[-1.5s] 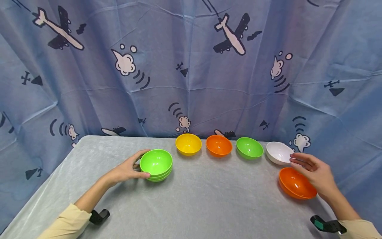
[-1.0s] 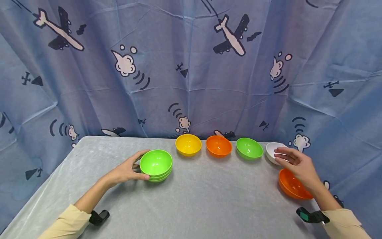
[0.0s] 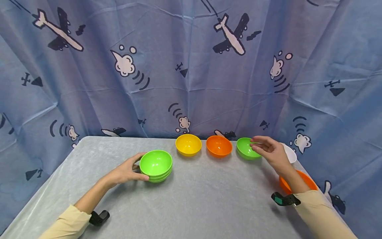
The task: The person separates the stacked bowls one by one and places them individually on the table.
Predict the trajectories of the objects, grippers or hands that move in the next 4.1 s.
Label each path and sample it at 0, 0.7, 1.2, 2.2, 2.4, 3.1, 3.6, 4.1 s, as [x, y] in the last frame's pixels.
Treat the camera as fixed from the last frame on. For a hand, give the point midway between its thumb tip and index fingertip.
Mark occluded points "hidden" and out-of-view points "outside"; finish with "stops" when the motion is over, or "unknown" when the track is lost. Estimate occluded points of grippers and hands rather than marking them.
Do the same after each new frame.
right hand: [259, 143] [242, 142] [231, 141] [208, 146] [203, 147] [186, 153] [173, 159] [167, 162]

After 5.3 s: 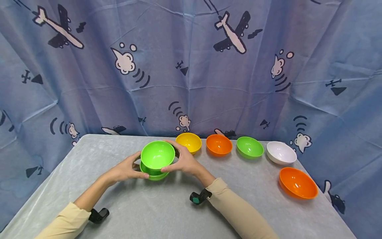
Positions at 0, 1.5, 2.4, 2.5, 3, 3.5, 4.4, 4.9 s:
green plastic bowl: [158, 156] [191, 152] [216, 157] [221, 159] [239, 166] [250, 170] [256, 172] [257, 173]
right hand: [168, 155] [200, 150] [227, 157] [230, 159] [248, 166] [259, 170] [265, 172] [266, 170]

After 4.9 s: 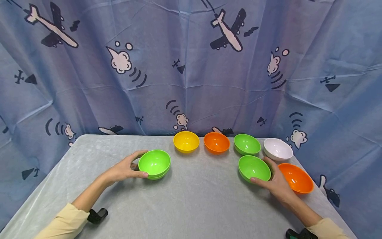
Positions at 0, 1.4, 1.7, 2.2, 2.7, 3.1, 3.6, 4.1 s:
right hand: [263, 166] [256, 149] [247, 148] [233, 147] [218, 145] [206, 146] [191, 148] [178, 154]

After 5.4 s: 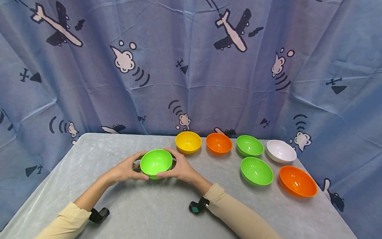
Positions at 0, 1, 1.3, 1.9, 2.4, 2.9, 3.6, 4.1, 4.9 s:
green plastic bowl: [156, 163] [157, 157] [159, 154] [171, 151] [179, 152] [190, 153] [206, 161] [212, 164] [218, 167]
right hand: [167, 161] [168, 155] [170, 153] [181, 150] [190, 151] [200, 153] [215, 159] [221, 163] [229, 167]

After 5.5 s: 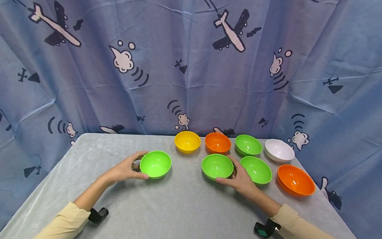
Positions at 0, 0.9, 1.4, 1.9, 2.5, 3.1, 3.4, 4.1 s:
green plastic bowl: [156, 165] [156, 164] [156, 165] [156, 165] [158, 163] [171, 162] [178, 164] [185, 167]
left hand: [155, 163] [155, 163] [157, 163] [157, 163] [159, 162] [172, 161] [179, 162] [187, 165]

